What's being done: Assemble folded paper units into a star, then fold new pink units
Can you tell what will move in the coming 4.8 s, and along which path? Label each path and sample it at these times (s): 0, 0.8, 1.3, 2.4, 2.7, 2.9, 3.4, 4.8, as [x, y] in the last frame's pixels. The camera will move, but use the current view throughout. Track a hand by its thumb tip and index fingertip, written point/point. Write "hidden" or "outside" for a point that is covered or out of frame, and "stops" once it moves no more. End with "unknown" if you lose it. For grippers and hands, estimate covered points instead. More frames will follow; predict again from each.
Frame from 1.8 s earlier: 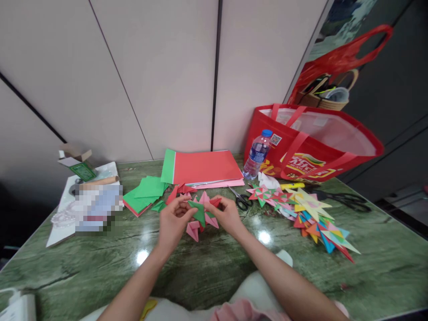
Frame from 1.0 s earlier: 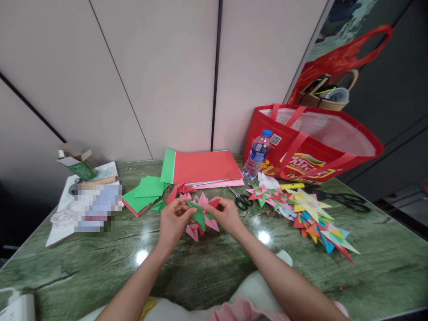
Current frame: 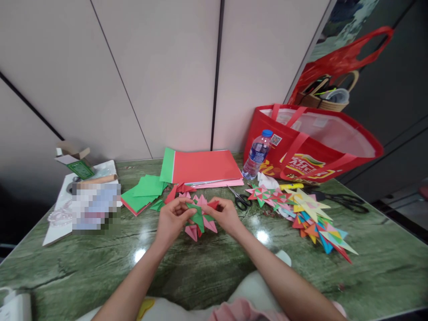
left hand: [196, 210]/[194, 203] [196, 211]/[194, 205] [197, 210]/[194, 206] [197, 215]/[195, 208] [195, 214]/[192, 212] [195, 214]/[190, 214] [195, 208]/[191, 209] [196, 209]/[192, 214]
right hand: [202, 206]/[205, 213] [202, 207]/[205, 213] [202, 206]/[205, 214] [202, 208]/[209, 214] [202, 209]/[209, 214] [202, 209]/[209, 214] [196, 221]/[206, 218] [197, 218]/[205, 216]

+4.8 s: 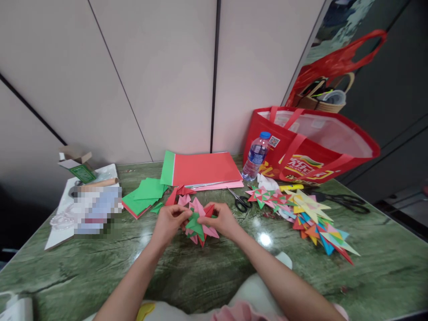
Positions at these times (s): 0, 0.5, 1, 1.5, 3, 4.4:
left hand: [196, 211]/[192, 217] [195, 213]/[192, 214] [198, 213]/[194, 216] [201, 213]/[196, 205] [200, 218]/[195, 200] [173, 204]/[174, 198]
right hand: [197, 221]/[205, 218] [197, 218]/[207, 217] [197, 221]/[206, 217] [201, 212]/[210, 214] [200, 221]/[200, 216] [204, 209]/[207, 209]

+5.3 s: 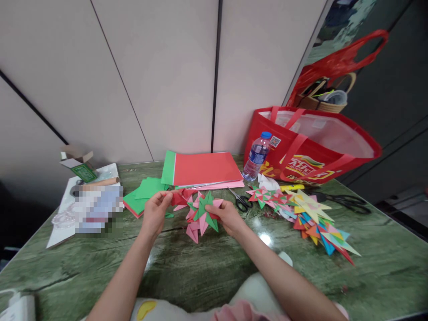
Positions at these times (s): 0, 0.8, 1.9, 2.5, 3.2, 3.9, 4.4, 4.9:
red folded paper unit: [177, 198] [192, 216] [192, 216] [194, 217] [194, 217] [175, 208] [172, 209] [166, 210]
left hand: [174, 194]/[173, 196] [195, 208]/[189, 204] [194, 207]/[187, 206] [196, 208]/[188, 202] [197, 208]/[188, 203] [176, 201]/[170, 198] [193, 207]/[196, 213] [193, 205]/[197, 212]
right hand: [206, 208]/[208, 207] [203, 210]/[209, 213] [201, 214]/[206, 214] [200, 215]/[205, 215] [199, 215]/[207, 216] [205, 208]/[209, 206] [201, 216]/[204, 213] [200, 217]/[203, 193]

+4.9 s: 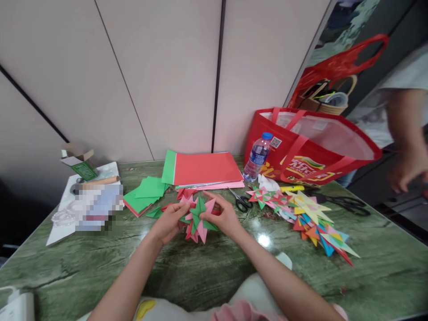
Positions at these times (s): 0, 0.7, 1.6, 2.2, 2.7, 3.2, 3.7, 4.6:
left hand: [194, 204]/[197, 211] [196, 207]/[196, 215] [206, 221]/[206, 210] [206, 217]/[200, 219] [200, 219]/[205, 222] [201, 220]/[213, 212] [198, 218]/[207, 211] [203, 215]/[204, 211]
right hand: [201, 216]/[203, 192] [203, 216]/[209, 210] [208, 215]/[216, 211] [207, 205]/[208, 203] stops

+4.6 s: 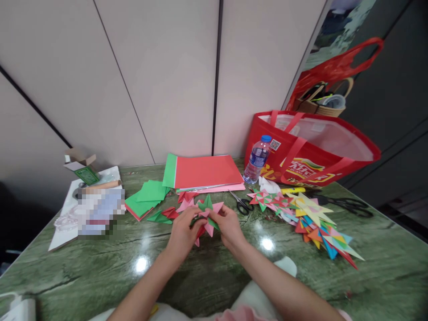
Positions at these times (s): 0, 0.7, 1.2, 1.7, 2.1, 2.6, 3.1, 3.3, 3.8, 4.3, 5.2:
left hand: [204, 218]/[205, 214] [200, 213]/[201, 211] [200, 210]/[195, 204] [196, 209]/[194, 201] [192, 211]/[196, 201] [194, 213]/[198, 208] [193, 213]/[198, 214] [193, 214]/[199, 214] [194, 215]/[198, 216] [193, 213]/[194, 218] [193, 214]/[194, 216]

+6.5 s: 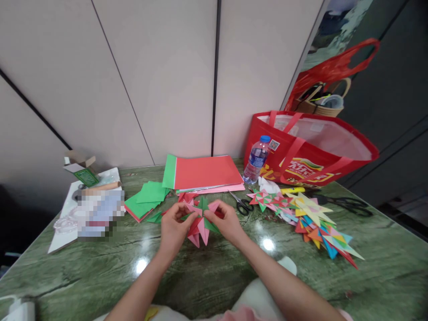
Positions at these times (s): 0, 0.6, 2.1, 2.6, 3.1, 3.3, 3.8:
right hand: [205, 212]/[209, 215] [201, 220]/[208, 215] [204, 215]/[206, 213] [204, 214]/[205, 213] [200, 219]/[201, 216] [200, 222]/[200, 216] [201, 223]/[203, 217]

